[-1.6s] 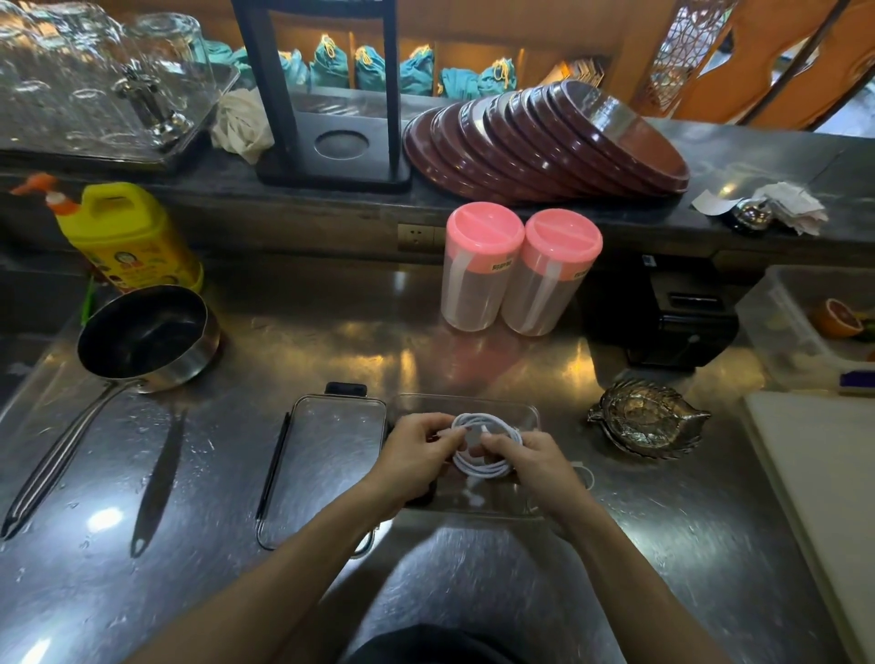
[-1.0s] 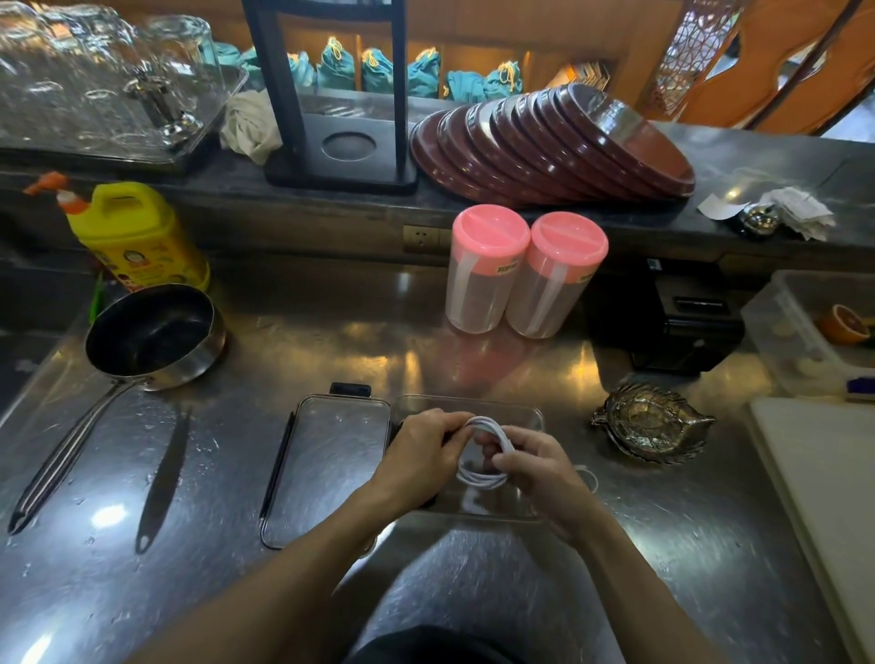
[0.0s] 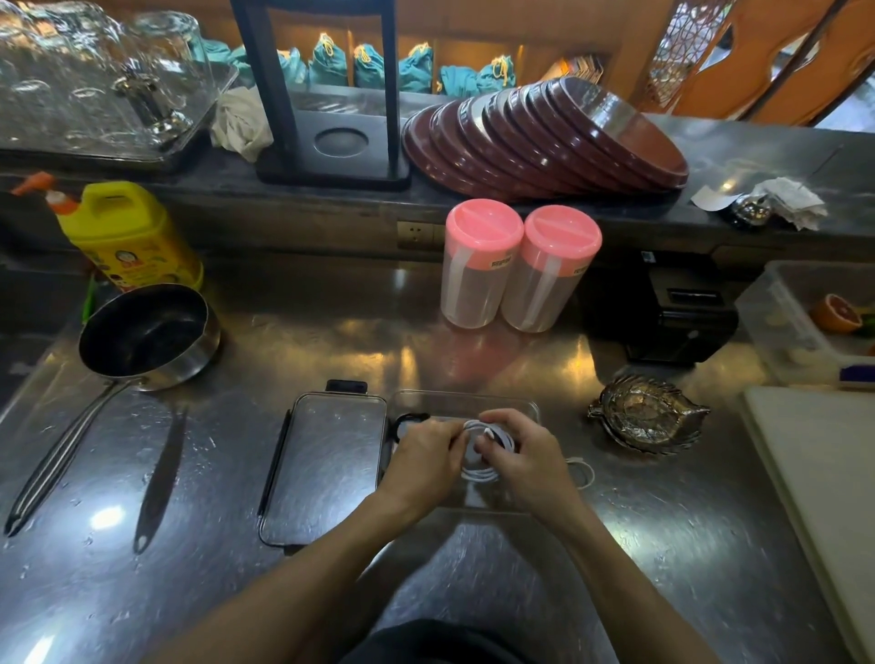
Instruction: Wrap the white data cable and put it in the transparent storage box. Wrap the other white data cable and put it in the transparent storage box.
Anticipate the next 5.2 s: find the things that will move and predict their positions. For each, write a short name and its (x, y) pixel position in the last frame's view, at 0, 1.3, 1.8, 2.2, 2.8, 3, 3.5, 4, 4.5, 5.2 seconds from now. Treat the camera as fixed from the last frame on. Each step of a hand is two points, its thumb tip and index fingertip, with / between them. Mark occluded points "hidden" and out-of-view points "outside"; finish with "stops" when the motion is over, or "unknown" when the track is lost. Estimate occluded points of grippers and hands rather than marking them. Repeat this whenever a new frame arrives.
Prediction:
white data cable: (484, 450) (487, 466) (475, 459) (470, 443) (469, 435) (477, 435) stops
white data cable: (578, 474) (578, 474) (578, 474) (578, 474) (578, 474) (578, 474) (559, 489) (583, 522) (620, 478) (500, 464)
left hand: (467, 427)/(478, 430) (490, 431)/(487, 438) (469, 445)/(450, 429) (456, 456)/(454, 454) (457, 452)/(453, 462) (460, 452)/(453, 462) (563, 571)/(565, 574) (585, 549)/(577, 570) (599, 482)/(612, 479) (321, 392)/(344, 408)
right hand: (478, 440)/(476, 421) (495, 444)/(487, 441) (487, 450)/(483, 456) (481, 431)/(480, 441) (493, 435)/(484, 420) (505, 423)/(496, 413) (559, 522)/(559, 476) (586, 530)/(587, 556) (673, 489)/(644, 490) (674, 390)/(684, 408)

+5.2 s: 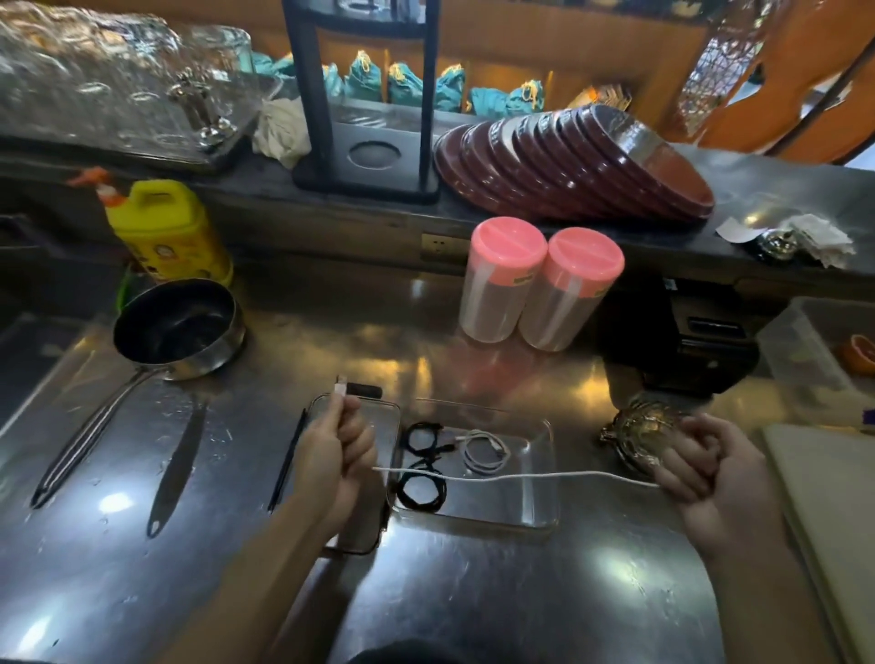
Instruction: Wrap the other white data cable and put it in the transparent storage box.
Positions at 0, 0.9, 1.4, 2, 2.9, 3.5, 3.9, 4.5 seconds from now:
white data cable: (513, 476) (466, 451) (460, 456) (459, 477) (473, 451) (504, 465) (477, 447) (498, 469)
left hand: (341, 392)/(362, 409) (467, 371)/(491, 370) (478, 346)/(499, 379) (451, 425)/(494, 445) (473, 416)/(497, 427) (485, 422)/(473, 445) (442, 396)/(453, 409) (497, 425)/(491, 455)
right hand: (691, 416)/(700, 434) (467, 462)/(452, 510) (466, 483)/(473, 517) (454, 508)/(455, 539) (477, 473)/(474, 497) (509, 473)/(504, 478) (513, 466)/(494, 464) (487, 476)/(475, 488)

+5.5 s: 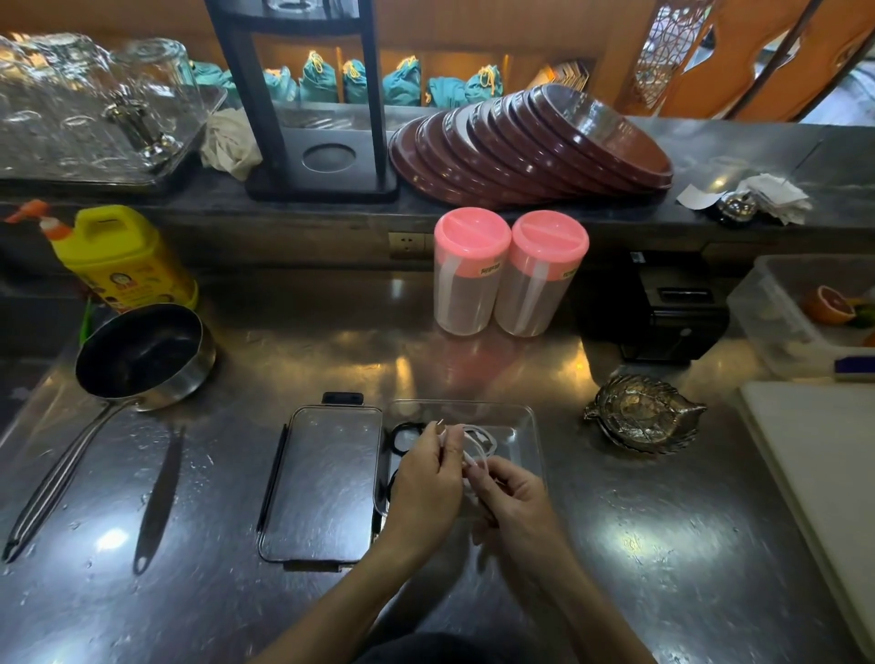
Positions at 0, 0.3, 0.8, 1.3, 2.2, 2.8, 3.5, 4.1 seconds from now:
white data cable: (469, 455) (467, 454) (461, 449) (472, 463) (474, 490) (475, 487) (474, 457) (497, 483)
left hand: (459, 428)/(468, 453) (447, 428)/(458, 451) (441, 431)/(448, 451) (470, 434)/(465, 460) (477, 458)/(471, 485) (487, 475)/(482, 460) (477, 456)/(481, 445) (480, 495)/(483, 499)
right hand: (468, 469)/(455, 480) (462, 472)/(454, 479) (493, 443)/(482, 438) (488, 465)/(483, 465) (487, 449)/(483, 445) (484, 463)/(473, 470) (474, 470)/(479, 476) (516, 487)/(516, 485)

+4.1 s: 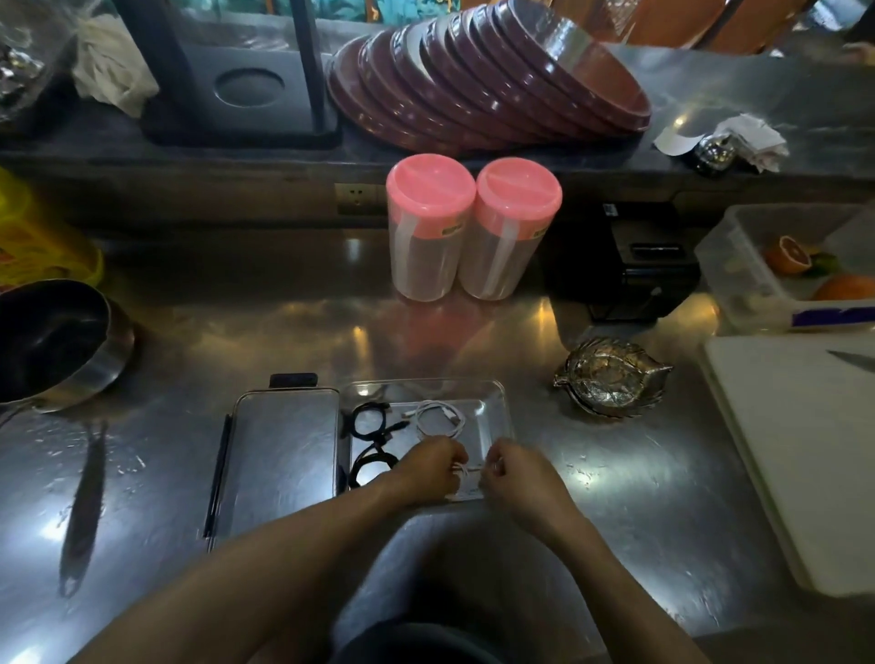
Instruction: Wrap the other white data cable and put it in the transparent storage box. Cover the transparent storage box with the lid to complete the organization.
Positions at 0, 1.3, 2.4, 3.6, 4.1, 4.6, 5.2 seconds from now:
white data cable: (468, 474) (435, 463) (457, 475) stops
clear lid with black latches: (278, 468) (278, 468) (289, 473) (246, 470) (412, 406) (445, 439) (431, 438)
left hand: (449, 476)/(452, 480) (416, 446)/(416, 462) (235, 440)/(196, 438) (160, 416)/(193, 427) (276, 408)/(300, 429) (357, 424)/(352, 442) (346, 435)/(342, 458)
right hand: (487, 469)/(486, 467) (454, 444)/(450, 448) (370, 404)/(370, 421) (328, 492)/(320, 500) (527, 412)/(505, 422) (539, 420)/(533, 456) (516, 414)/(515, 436)

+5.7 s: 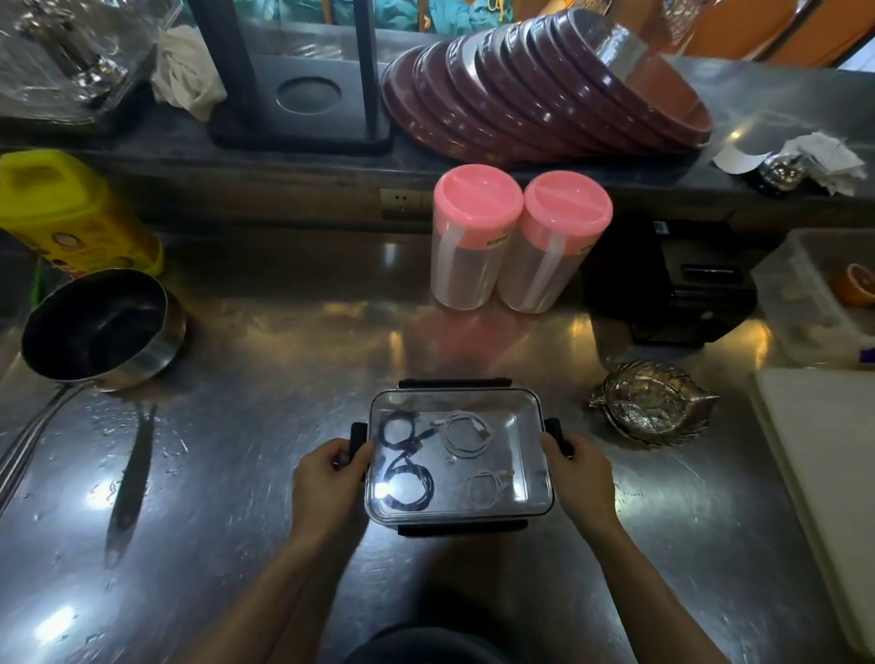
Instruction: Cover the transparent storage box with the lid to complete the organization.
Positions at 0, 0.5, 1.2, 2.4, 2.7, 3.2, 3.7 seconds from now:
white data cable: (465, 434) (465, 434) (465, 434) (461, 399) (461, 381) stops
white data cable: (485, 487) (485, 487) (485, 487) (476, 450) (477, 429) stops
clear lid with black latches: (458, 455) (458, 453) (459, 453) (451, 413) (452, 392) (451, 391) (446, 397)
transparent storage box: (458, 459) (458, 459) (459, 457) (450, 418) (451, 398) (451, 396) (446, 404)
left hand: (374, 444)/(360, 476) (372, 447)/(361, 448) (441, 426)/(444, 401) (458, 367)/(449, 347) (455, 347)/(449, 326) (450, 350)/(445, 326) (421, 430)/(406, 383)
right hand: (544, 436)/(548, 462) (545, 437)/(550, 444) (474, 499)/(506, 440) (472, 491)/(494, 434) (473, 467)/(496, 415) (470, 465)/(492, 413) (468, 462)/(487, 392)

